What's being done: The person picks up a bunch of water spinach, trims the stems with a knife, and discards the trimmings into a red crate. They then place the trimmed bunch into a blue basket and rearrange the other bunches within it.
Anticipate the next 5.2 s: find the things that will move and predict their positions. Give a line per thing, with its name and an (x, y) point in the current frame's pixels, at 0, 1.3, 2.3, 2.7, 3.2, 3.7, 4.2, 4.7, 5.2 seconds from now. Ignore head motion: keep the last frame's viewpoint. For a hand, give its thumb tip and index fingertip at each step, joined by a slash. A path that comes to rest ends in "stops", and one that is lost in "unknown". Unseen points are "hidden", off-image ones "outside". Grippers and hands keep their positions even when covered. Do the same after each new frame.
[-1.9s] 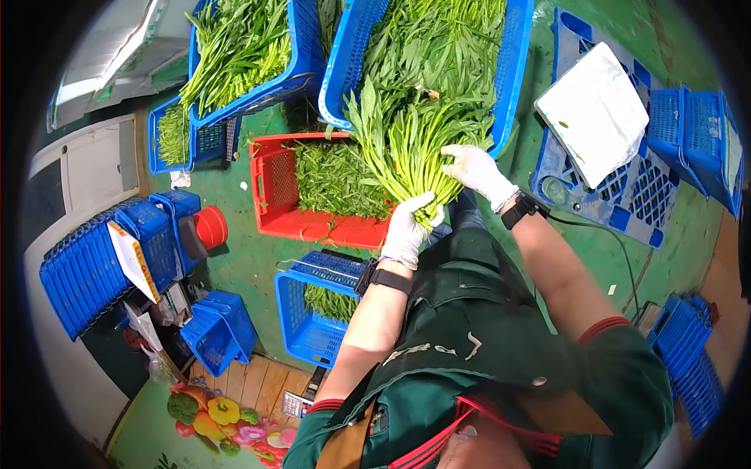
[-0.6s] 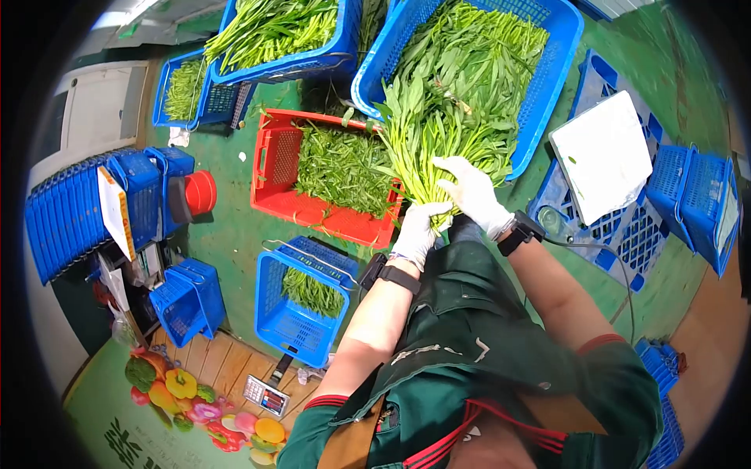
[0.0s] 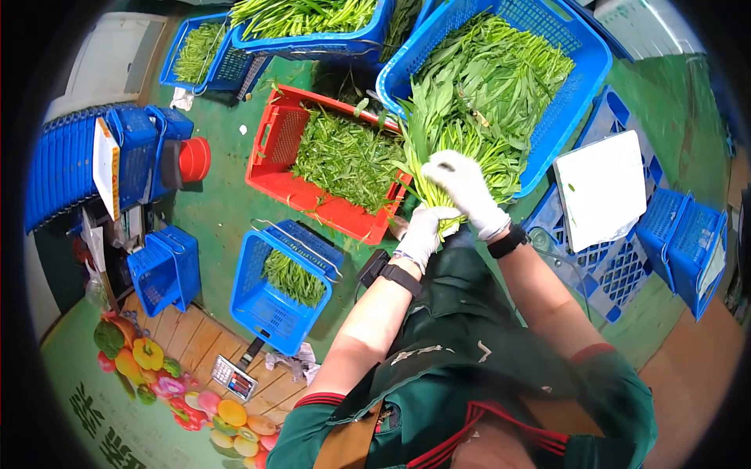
left hand: (452, 205)/(449, 194) (455, 211)/(451, 198) (445, 205)/(444, 194) (445, 200)/(445, 191) (454, 210)/(449, 199) (455, 210)/(450, 198) (453, 209)/(450, 198) (454, 210)/(448, 199) (420, 196)/(433, 187)
right hand: (428, 177)/(432, 172) (470, 141)/(463, 149) (434, 191)/(443, 188) (390, 220)/(396, 204) (442, 171)/(448, 173) (452, 143)/(457, 128) (466, 154)/(469, 156) (465, 130)/(462, 125) (370, 190)/(376, 157)

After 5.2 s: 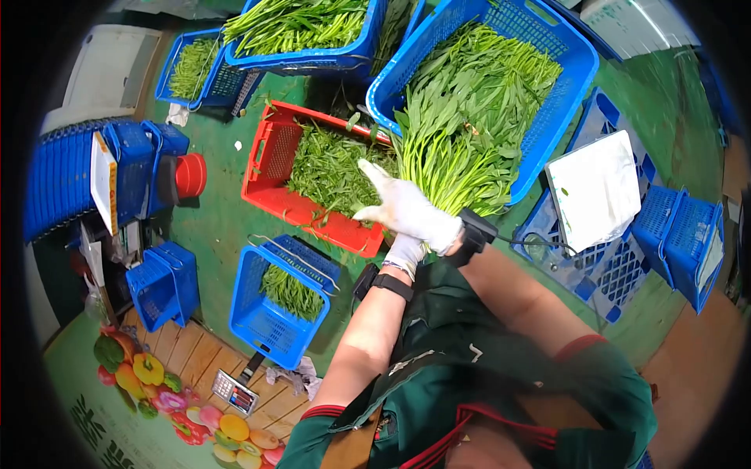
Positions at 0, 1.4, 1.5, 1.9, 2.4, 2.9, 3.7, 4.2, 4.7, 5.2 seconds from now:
left hand: (412, 208)/(425, 199) (434, 219)/(433, 210) (429, 217)/(426, 205) (435, 224)/(435, 213) (430, 224)/(433, 215) (434, 219)/(435, 211) stops
right hand: (361, 205)/(366, 172) (397, 183)/(396, 163) (400, 198)/(404, 163) (453, 210)/(464, 180) (431, 201)/(437, 163) (465, 195)/(474, 180) (448, 181)/(452, 184) (476, 156)/(479, 164) (428, 197)/(442, 197) (440, 193)/(445, 197)

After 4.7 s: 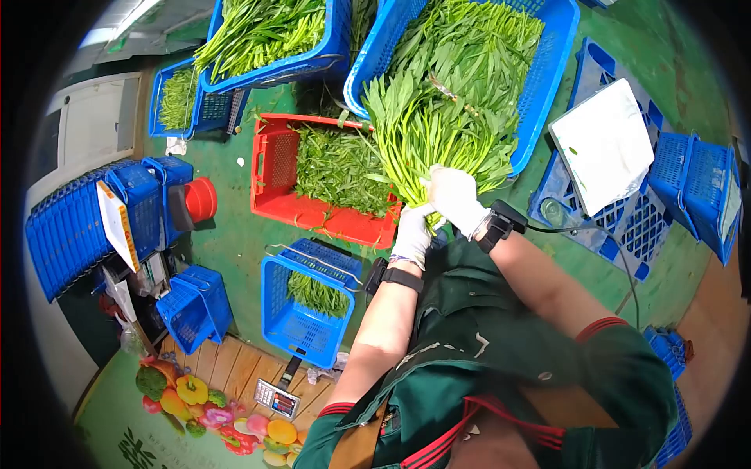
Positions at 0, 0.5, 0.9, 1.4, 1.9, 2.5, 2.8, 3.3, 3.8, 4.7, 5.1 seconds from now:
right hand: (422, 183)/(437, 181) (432, 178)/(438, 180) (434, 182)/(444, 179) (428, 171)/(434, 173) (447, 195)/(442, 176) (452, 170)/(454, 169) (484, 145)/(497, 140) (464, 178)/(474, 184) (435, 184)/(443, 186) (441, 199)/(439, 208) (450, 198)/(454, 208)

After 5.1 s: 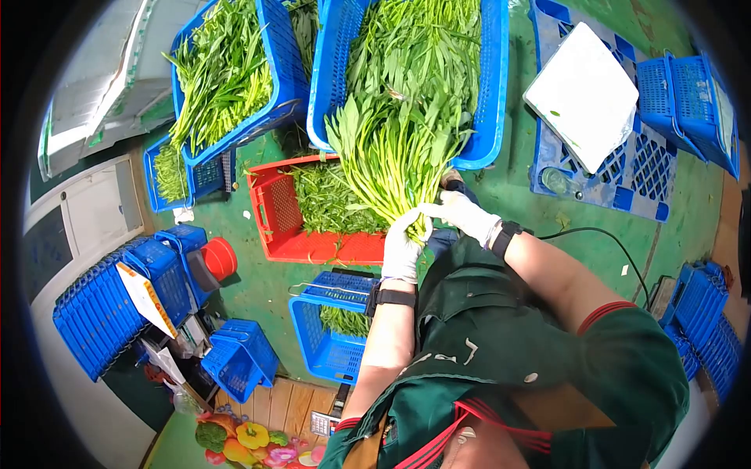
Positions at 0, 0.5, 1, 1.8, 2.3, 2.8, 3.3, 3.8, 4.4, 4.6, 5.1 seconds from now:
bunch of water spinach: (394, 162) (395, 163) (395, 161) (377, 169) (369, 176) (365, 178) (343, 150) (400, 115) (386, 133) (385, 134) (378, 136)
left hand: (412, 212)/(415, 205) (411, 213)/(415, 209) (405, 224)/(412, 215) (387, 254)/(381, 230) (379, 263)/(372, 238) (370, 265)/(369, 245) (355, 234)/(345, 211) (375, 190)/(374, 172) (385, 201)/(382, 183) stops
right hand: (426, 207)/(435, 215) (442, 207)/(451, 174) (453, 169)/(465, 146) (517, 106)/(516, 104) (482, 84)/(482, 89) (511, 47)/(505, 41) (394, 240)/(394, 210) (423, 163)/(409, 162) (419, 154)/(415, 162) (395, 141)/(396, 144) (390, 169)/(391, 163)

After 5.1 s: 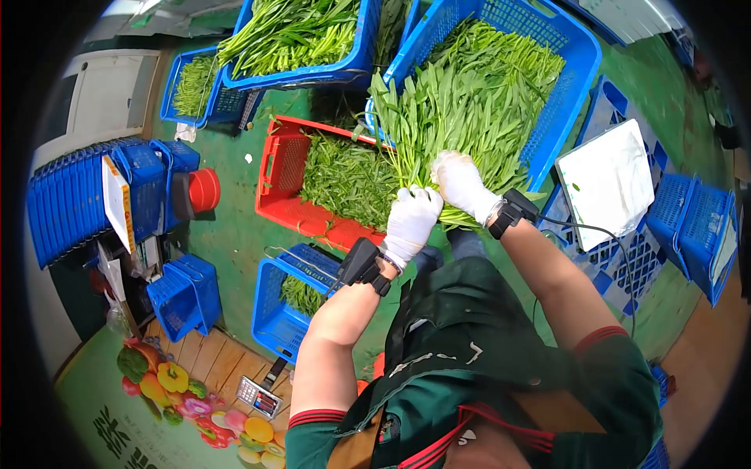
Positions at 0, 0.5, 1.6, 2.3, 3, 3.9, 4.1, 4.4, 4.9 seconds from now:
bunch of water spinach: (444, 148) (441, 147) (464, 145) (450, 144) (450, 146) (459, 147) (464, 147) (435, 135) (404, 195)
left hand: (424, 206)/(424, 193) (423, 204)/(424, 189) (430, 223)/(429, 210) (423, 205)/(429, 186) (424, 204)/(428, 187) (425, 206)/(431, 187) (421, 200)/(430, 181) (428, 220)/(424, 199) (403, 257)/(408, 241)
right hand: (436, 181)/(439, 176) (465, 142)/(465, 143) (364, 189)/(362, 173) (441, 182)/(449, 157) (454, 190)/(467, 164) (452, 169)/(460, 161) (449, 251)/(431, 245) (449, 224)/(426, 209) (420, 236)/(415, 241)

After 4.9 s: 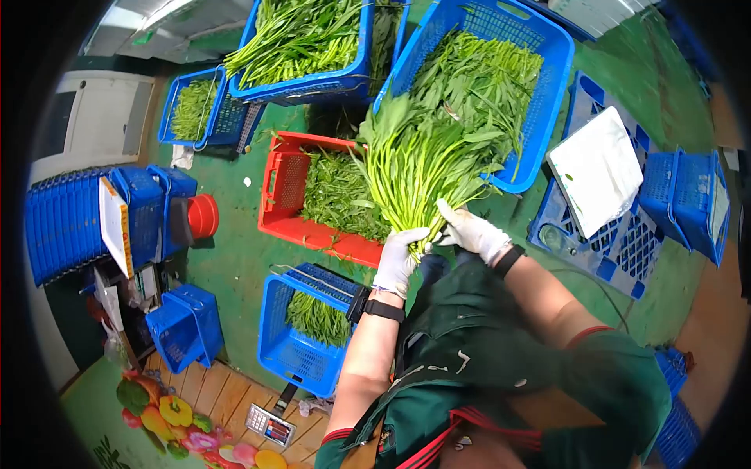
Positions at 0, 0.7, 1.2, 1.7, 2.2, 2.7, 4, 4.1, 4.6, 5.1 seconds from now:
bunch of water spinach: (420, 174) (415, 160) (416, 166) (420, 161) (413, 169) (428, 154) (429, 153) (429, 153) (416, 166) (416, 166)
right hand: (440, 210)/(433, 220) (511, 153)/(512, 156) (450, 195)/(445, 191) (445, 203)/(459, 205) (422, 131)/(415, 132) (350, 163)/(338, 135) (380, 140)/(374, 132) (376, 147)/(371, 134) (436, 153)/(433, 139) (433, 149)/(426, 142)

